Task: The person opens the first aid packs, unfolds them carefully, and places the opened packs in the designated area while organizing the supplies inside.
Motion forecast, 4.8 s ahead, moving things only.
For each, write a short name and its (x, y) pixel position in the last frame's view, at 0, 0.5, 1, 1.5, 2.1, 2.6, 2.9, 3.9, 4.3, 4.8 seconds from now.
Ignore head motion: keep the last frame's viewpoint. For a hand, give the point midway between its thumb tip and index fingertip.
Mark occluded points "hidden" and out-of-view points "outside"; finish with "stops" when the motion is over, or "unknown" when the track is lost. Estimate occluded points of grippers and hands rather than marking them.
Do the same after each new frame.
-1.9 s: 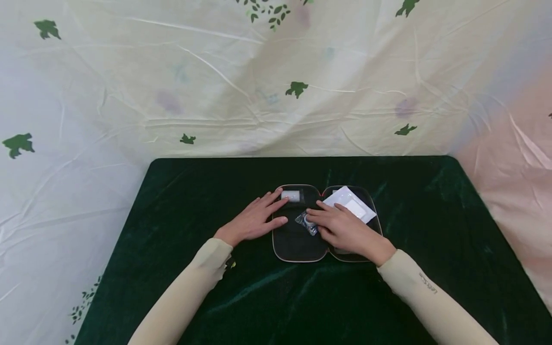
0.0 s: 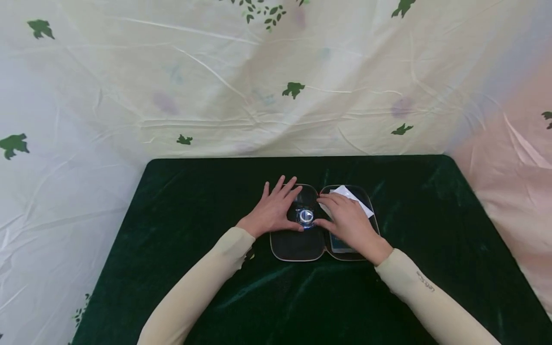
small clear packet with a blue and white ring: (305, 216) (307, 214) (306, 211) (306, 206) (305, 200) stops

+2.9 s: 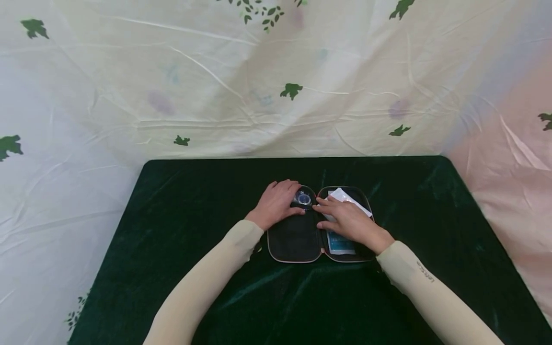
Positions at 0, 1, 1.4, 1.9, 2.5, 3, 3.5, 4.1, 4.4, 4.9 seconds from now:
white gauze packet: (347, 205) (347, 205) (338, 210) (341, 211) (341, 211) (340, 208) (338, 205) (322, 204) (316, 204) (309, 204)
left hand: (303, 199) (294, 214) (287, 219) (281, 223) unknown
right hand: (316, 216) (317, 216) (329, 208) (347, 201) (348, 204) (348, 198) (348, 190) (331, 188) (324, 188) (314, 187)

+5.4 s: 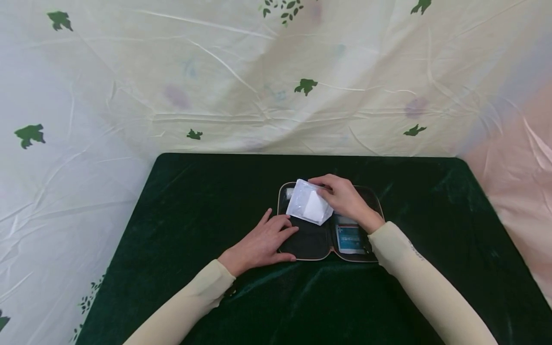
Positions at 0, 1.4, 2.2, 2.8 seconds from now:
white gauze packet: (310, 202) (303, 213) (303, 228) (303, 229)
right hand: (315, 186) (301, 198) (301, 211) (305, 214)

